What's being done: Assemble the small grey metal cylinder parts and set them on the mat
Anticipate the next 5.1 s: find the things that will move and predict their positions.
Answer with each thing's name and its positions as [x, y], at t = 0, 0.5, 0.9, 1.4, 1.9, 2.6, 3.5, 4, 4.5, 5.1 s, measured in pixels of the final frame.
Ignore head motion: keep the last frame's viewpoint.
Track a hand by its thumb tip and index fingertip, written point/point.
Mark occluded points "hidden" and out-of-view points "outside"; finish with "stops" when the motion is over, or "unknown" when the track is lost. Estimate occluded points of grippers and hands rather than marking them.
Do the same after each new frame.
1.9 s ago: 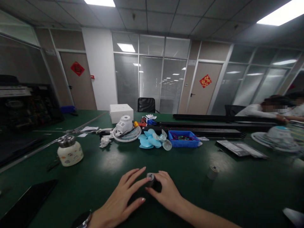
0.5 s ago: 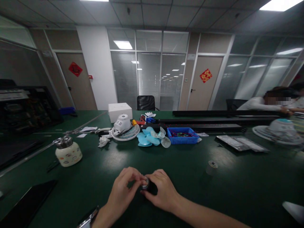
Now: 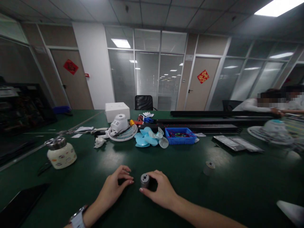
grey metal cylinder: [145, 181] [146, 178] [148, 176] [147, 180] [182, 163] [194, 159] stops
grey metal cylinder: [209, 168] [209, 168] [209, 168] [209, 168] [209, 168] [209, 168] [209, 168] [209, 168] [182, 174] [141, 183]
tiny dark metal part: hidden hidden [131, 180] [131, 180] [131, 180] [131, 180] [194, 153] hidden hidden hidden
left hand: [132, 179]/[130, 173] [130, 174]/[131, 168] [127, 169]/[128, 168] [122, 170]/[127, 168] [121, 174]/[126, 172] [121, 176]/[126, 174] [121, 177]/[127, 175] [121, 177]/[127, 175] [122, 177]/[128, 176] [135, 194]/[147, 183]
right hand: [141, 191]/[143, 179] [145, 180]/[145, 167] [147, 176]/[147, 166] [144, 187]/[144, 172] [181, 166]/[178, 158] [130, 186]/[129, 175] [197, 154]/[196, 154] [199, 158]/[199, 152] unknown

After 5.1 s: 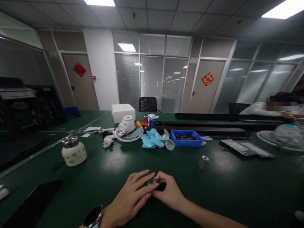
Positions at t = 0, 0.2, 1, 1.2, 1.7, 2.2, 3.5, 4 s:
grey metal cylinder: [152, 182] [153, 181] [151, 184] [152, 184] [154, 180] [155, 178] [211, 169] [210, 170]
tiny dark metal part: hidden hidden [147, 175] [139, 176] [141, 178] [138, 179] stops
left hand: [145, 193]/[157, 183] [146, 192]/[157, 181] [141, 174]/[139, 174] [138, 174]/[135, 170] [140, 178]/[139, 168] [134, 170]/[137, 167] [134, 178]/[135, 185] [131, 173]/[132, 181]
right hand: [149, 192]/[153, 186] [148, 193]/[155, 186] [148, 196]/[155, 187] [149, 194]/[155, 184] [152, 186]/[154, 180] [154, 180]/[154, 168] [207, 170]/[211, 164] [156, 188]/[154, 175]

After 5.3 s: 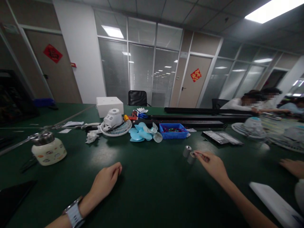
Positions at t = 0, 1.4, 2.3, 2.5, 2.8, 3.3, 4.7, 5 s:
grey metal cylinder: [187, 151] [139, 173] [141, 179] [140, 177] [141, 175] [146, 168] [162, 158] [183, 149]
left hand: [118, 169]/[119, 176] [127, 181]/[139, 171] [136, 176]/[145, 171] [133, 171]/[136, 171] [124, 170]/[125, 164] [125, 173]/[128, 164] [127, 175]/[129, 165] [125, 172]/[130, 166]
right hand: [197, 155]/[195, 152] [138, 181]/[136, 168] [137, 185]/[139, 177] [137, 186]/[137, 174] [137, 184]/[137, 171] [145, 164]/[145, 157] [160, 160]/[160, 153] [180, 150]/[182, 146]

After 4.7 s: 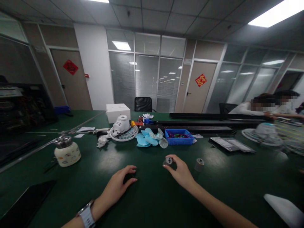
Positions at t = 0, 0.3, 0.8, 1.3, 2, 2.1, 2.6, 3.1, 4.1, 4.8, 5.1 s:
grey metal cylinder: [168, 163] [189, 155] [190, 156] stops
grey metal cylinder: [199, 165] [199, 165] [199, 165] [199, 165] [199, 165] [199, 165] [199, 165] [199, 165] [198, 165] [186, 169] [156, 176]
tiny dark metal part: hidden hidden [131, 176] [132, 176] [190, 152] [190, 152] hidden hidden hidden hidden hidden
left hand: [134, 178]/[136, 168] [133, 175]/[137, 170] [126, 167]/[131, 165] [121, 166]/[127, 170] [122, 167]/[127, 171] [121, 169]/[127, 173] [48, 181]/[41, 169] outside outside [159, 185]/[160, 173] [153, 172]/[157, 168]
right hand: [166, 165]/[166, 159] [186, 156]/[188, 152] [171, 159]/[170, 152] [134, 175]/[134, 174] [192, 152]/[191, 152] [192, 151]/[191, 152] [194, 156]/[195, 151] [195, 165]/[197, 157] [194, 167]/[197, 156] [184, 172]/[185, 164] [153, 181]/[153, 172]

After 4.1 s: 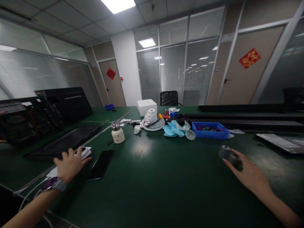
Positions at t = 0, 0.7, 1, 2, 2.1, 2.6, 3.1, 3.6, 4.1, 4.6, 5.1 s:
grey metal cylinder: [233, 159] [215, 159] [183, 160] [177, 158] [179, 158] [188, 158] [241, 162] stops
tiny dark metal part: hidden hidden hidden hidden hidden hidden [163, 159] [163, 159] [178, 156] [244, 155] [243, 157]
white smartphone: [71, 161] [86, 163] [91, 163] stops
left hand: [91, 154]/[83, 148] [186, 166]/[187, 157] [180, 156]/[184, 153] [166, 161]/[166, 153] [165, 161]/[166, 153] [166, 160]/[165, 152] [156, 149]/[160, 151] [153, 151]/[154, 157] [154, 152]/[153, 157] stops
right hand: [226, 160]/[232, 151] [213, 162]/[214, 155] [180, 163]/[180, 156] [176, 163]/[178, 156] [176, 163]/[178, 156] [186, 161]/[187, 154] [237, 162]/[241, 157] [193, 167]/[191, 158] [181, 157]/[178, 155] [248, 156]/[244, 154] [248, 159]/[246, 159]

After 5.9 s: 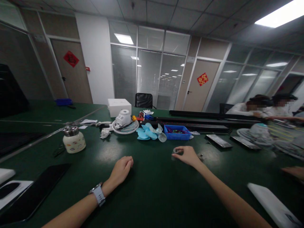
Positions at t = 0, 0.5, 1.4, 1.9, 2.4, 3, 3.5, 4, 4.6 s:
grey metal cylinder: [176, 154] [151, 159] [150, 159] [156, 154] [157, 155] [192, 149] stops
tiny dark metal part: hidden hidden hidden [138, 163] [138, 163] [138, 163] [138, 163] [144, 160] [192, 146]
left hand: [132, 160]/[131, 168] [146, 172]/[153, 160] [138, 166]/[144, 159] [139, 169]/[145, 161] [136, 163]/[140, 157] [136, 162]/[139, 155] [129, 153]/[130, 150] [129, 153]/[129, 153] [129, 154]/[130, 153]
right hand: [174, 154]/[174, 151] [149, 166]/[148, 154] [148, 166]/[148, 158] [156, 154]/[153, 150] [156, 153]/[154, 150] [190, 150]/[191, 146] [167, 149]/[166, 144] [147, 160]/[145, 159] [194, 145]/[194, 146]

